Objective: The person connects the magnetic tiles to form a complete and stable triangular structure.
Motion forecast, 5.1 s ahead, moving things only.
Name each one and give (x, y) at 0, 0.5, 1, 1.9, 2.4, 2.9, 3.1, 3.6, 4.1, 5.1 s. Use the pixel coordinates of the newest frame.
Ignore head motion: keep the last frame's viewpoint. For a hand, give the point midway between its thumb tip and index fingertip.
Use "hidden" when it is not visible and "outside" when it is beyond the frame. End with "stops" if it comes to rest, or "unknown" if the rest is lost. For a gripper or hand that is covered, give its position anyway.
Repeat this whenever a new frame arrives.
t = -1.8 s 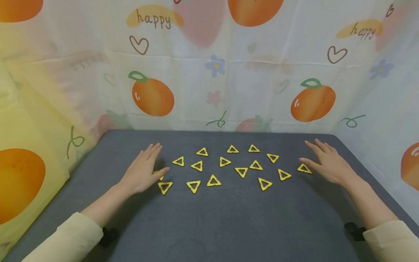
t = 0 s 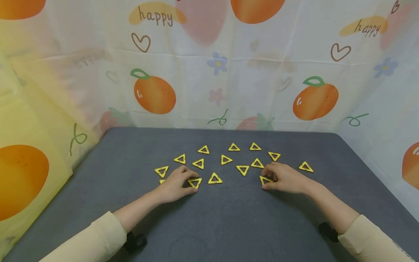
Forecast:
yellow and red triangular magnetic tile: (266, 181) (265, 181) (263, 181) (229, 192) (219, 204) stops
right hand: (258, 182) (257, 182) (258, 180) (224, 188) (215, 201) stops

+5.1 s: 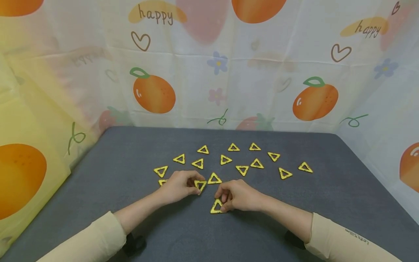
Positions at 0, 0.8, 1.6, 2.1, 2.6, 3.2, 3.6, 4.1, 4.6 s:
yellow and red triangular magnetic tile: (200, 186) (211, 201) stops
left hand: (200, 186) (210, 204) stops
right hand: (214, 204) (214, 204) (216, 205) (224, 184) (219, 165) (211, 175) stops

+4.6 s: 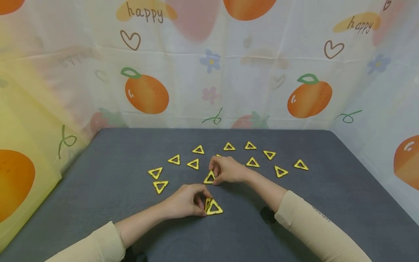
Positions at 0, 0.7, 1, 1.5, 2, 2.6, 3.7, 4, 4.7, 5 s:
yellow and red triangular magnetic tile: (210, 178) (216, 179) (220, 182) (223, 194) (221, 201) (220, 200) (217, 202) stops
right hand: (208, 177) (212, 176) (216, 180) (219, 191) (218, 199) (216, 201) (212, 202) (212, 202) (212, 202) (217, 192)

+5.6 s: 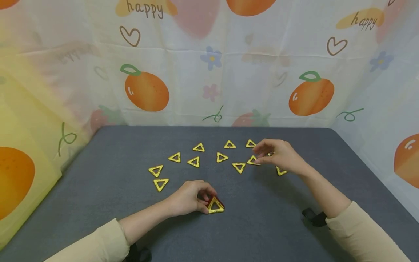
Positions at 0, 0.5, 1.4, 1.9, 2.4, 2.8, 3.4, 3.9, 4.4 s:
yellow and red triangular magnetic tile: (302, 163) (302, 163) (302, 163) (302, 163) (302, 163) (302, 161) (304, 155) (297, 151) (277, 151)
right hand: (250, 158) (279, 148) (296, 158) (295, 159) (294, 161) (295, 161) (295, 156) (289, 151) (273, 152)

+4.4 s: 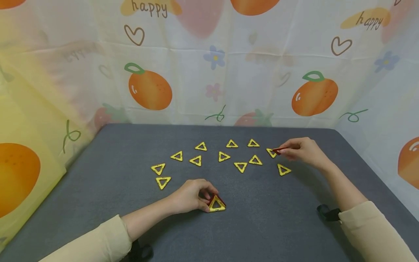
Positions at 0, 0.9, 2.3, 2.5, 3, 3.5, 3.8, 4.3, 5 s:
yellow and red triangular magnetic tile: (279, 151) (233, 180) (216, 204) stops
right hand: (275, 151) (231, 178) (213, 201) (213, 201) (215, 201) (215, 206) stops

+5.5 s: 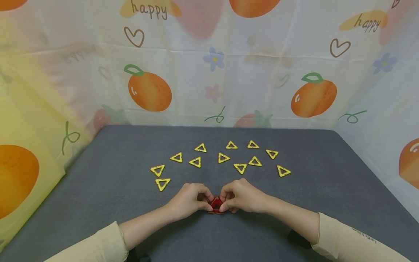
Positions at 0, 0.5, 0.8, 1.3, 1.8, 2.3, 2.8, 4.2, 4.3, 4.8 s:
yellow and red triangular magnetic tile: (216, 208) (216, 208) (215, 209) (209, 197) (205, 190) (225, 179) (253, 165) (296, 162) stops
yellow and red triangular magnetic tile: (213, 202) (213, 202) (213, 203) (205, 192) (202, 186) (222, 175) (251, 160) (294, 157) stops
yellow and red triangular magnetic tile: (219, 202) (219, 202) (219, 203) (212, 192) (208, 185) (229, 174) (256, 160) (299, 157) stops
yellow and red triangular magnetic tile: (216, 205) (216, 206) (215, 206) (209, 194) (205, 188) (225, 176) (254, 162) (297, 160) stops
left hand: (210, 205) (209, 206) (208, 207) (202, 197) (199, 189) (219, 178) (245, 163) (293, 168) stops
right hand: (217, 208) (217, 209) (216, 209) (209, 197) (205, 190) (225, 180) (253, 165) (294, 161) stops

